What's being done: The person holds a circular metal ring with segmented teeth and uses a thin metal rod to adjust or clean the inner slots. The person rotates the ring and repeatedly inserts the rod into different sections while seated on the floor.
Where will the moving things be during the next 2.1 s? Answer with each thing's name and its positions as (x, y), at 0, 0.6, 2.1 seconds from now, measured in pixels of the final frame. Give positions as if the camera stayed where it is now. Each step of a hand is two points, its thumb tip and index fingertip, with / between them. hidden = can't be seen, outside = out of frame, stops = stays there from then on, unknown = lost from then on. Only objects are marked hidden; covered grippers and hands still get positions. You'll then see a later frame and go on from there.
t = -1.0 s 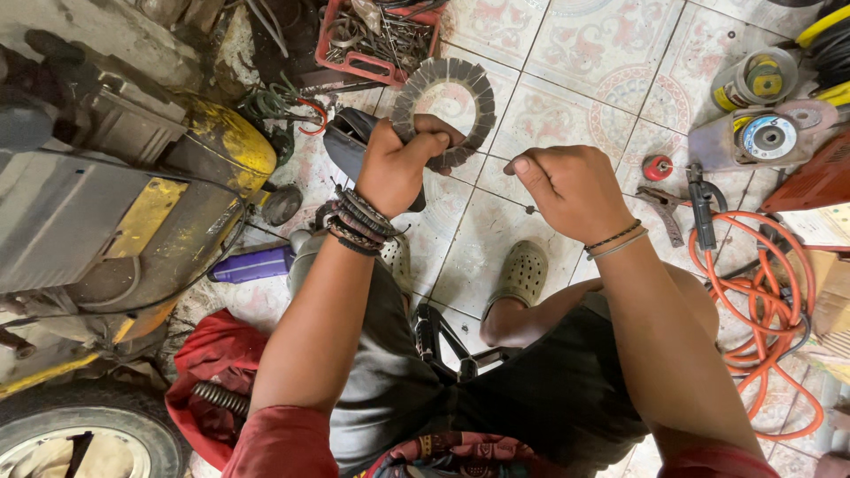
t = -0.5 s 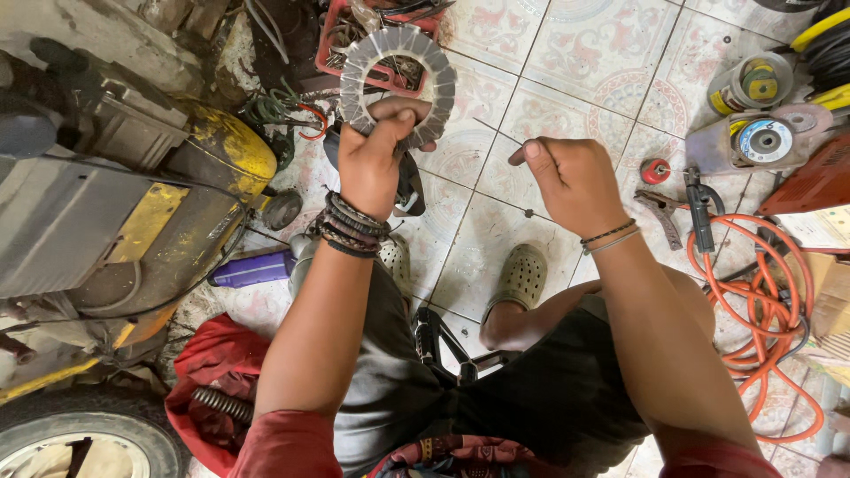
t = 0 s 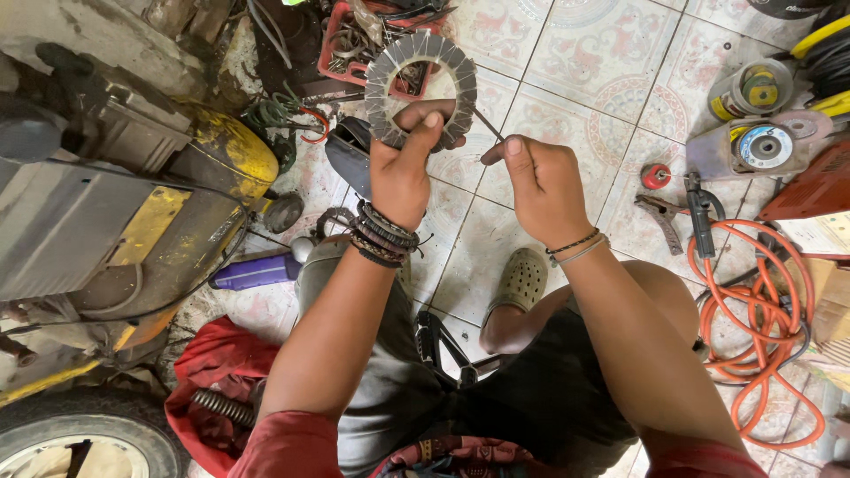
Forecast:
segmented metal ring: (421, 92) (434, 98) (441, 109)
left hand: (435, 116)/(448, 109) (443, 123)/(459, 118) (453, 129)/(467, 126)

